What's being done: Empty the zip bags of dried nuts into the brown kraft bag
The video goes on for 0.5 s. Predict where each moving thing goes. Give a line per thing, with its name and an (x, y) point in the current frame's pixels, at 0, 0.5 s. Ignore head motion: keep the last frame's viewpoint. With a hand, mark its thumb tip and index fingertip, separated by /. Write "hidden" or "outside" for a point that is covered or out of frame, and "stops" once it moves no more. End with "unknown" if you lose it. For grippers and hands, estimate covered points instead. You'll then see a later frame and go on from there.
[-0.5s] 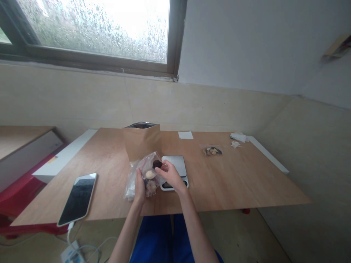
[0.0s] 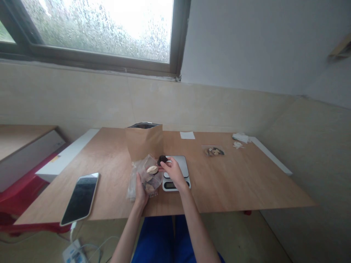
dark dried piece: (162, 160) (148, 120)
right hand: (159, 162)/(164, 161) (149, 122)/(148, 122)

